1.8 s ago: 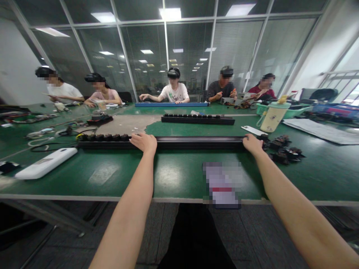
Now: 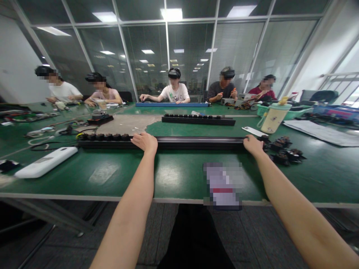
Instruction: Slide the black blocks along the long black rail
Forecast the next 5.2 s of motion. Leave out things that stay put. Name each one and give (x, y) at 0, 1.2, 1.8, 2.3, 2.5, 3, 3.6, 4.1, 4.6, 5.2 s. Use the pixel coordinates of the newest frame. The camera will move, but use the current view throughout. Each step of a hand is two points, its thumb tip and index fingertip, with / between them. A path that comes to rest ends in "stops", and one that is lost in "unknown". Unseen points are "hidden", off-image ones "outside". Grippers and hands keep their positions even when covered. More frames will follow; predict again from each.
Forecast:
left hand: (148, 137)/(143, 135) (149, 138)/(146, 134) (151, 140)/(146, 133) (152, 138)/(146, 133) (153, 138)/(144, 133) (152, 138)/(145, 133) (153, 138)/(144, 133) (153, 139)/(143, 131) (154, 138)/(145, 135) (157, 137)/(148, 135)

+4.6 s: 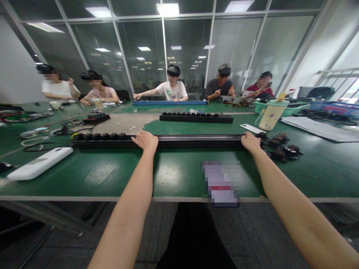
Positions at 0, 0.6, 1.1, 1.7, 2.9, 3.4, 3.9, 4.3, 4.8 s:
left hand: (151, 137)/(143, 134) (154, 136)/(145, 134) (156, 135)/(147, 133) (157, 135)/(147, 133) (161, 135)/(152, 133) (164, 135)/(156, 132) (167, 135)/(160, 132) stops
right hand: (244, 136)/(244, 134) (244, 136)/(244, 134) (244, 136)/(244, 134) (244, 136)/(244, 134) (245, 136)/(244, 134) (236, 134)/(238, 135) (232, 134)/(231, 135) stops

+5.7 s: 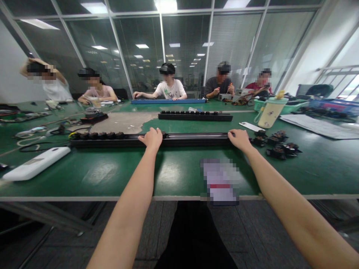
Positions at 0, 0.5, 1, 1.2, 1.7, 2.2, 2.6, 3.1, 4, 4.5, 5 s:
small black block: (164, 135) (164, 135) (164, 135) (164, 135) (165, 135) (166, 135) (167, 135) (168, 136) (170, 136) (172, 136) (173, 136)
left hand: (158, 129)/(157, 133) (156, 132)/(158, 136) (159, 134)/(159, 137) (159, 134)/(160, 137) (160, 134)/(160, 137) (161, 133)/(161, 137) (163, 133)/(163, 136) (164, 134)/(164, 137) (166, 134)/(167, 137) (167, 135)/(168, 137) (169, 135)/(170, 137)

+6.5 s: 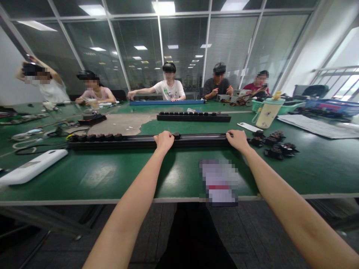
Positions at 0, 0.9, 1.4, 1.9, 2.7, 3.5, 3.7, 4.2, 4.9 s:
small black block: (177, 136) (180, 136) (180, 136) (181, 136) (182, 136) (184, 136) stops
left hand: (172, 136)/(173, 139) (174, 137)/(176, 139) (175, 137)/(176, 138) (175, 137)/(178, 139) (176, 137)/(179, 139) (177, 137)/(180, 140) (178, 137)/(180, 140) (179, 137)/(180, 141) (181, 136)/(182, 141)
right hand: (227, 134)/(226, 134) (227, 133)/(227, 134) (227, 134)/(227, 134) (228, 134)/(227, 134) (214, 135)/(212, 136) (207, 138)/(205, 140) stops

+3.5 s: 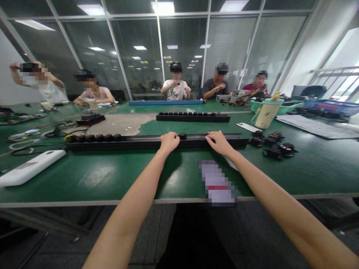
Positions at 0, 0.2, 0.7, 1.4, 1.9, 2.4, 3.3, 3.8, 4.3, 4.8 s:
small black block: (183, 136) (183, 136) (184, 136) (185, 136) (186, 136) (187, 136) (190, 136) (191, 136) (195, 136) (196, 136)
left hand: (177, 137)/(179, 140) (177, 137)/(179, 141) (178, 137)/(180, 141) (180, 137)/(181, 141) (181, 137)/(182, 143) (181, 138)/(184, 141) (184, 139)/(187, 140) (186, 139)/(189, 139) (190, 141)/(194, 139) (193, 143)/(195, 140)
right hand: (207, 138)/(204, 140) (206, 138)/(205, 141) (206, 138)/(205, 141) (206, 138)/(205, 141) (206, 138)/(205, 141) (206, 138)/(204, 141) (204, 139)/(203, 139) (203, 139)/(201, 140) (202, 139)/(196, 132) (200, 140)/(194, 135)

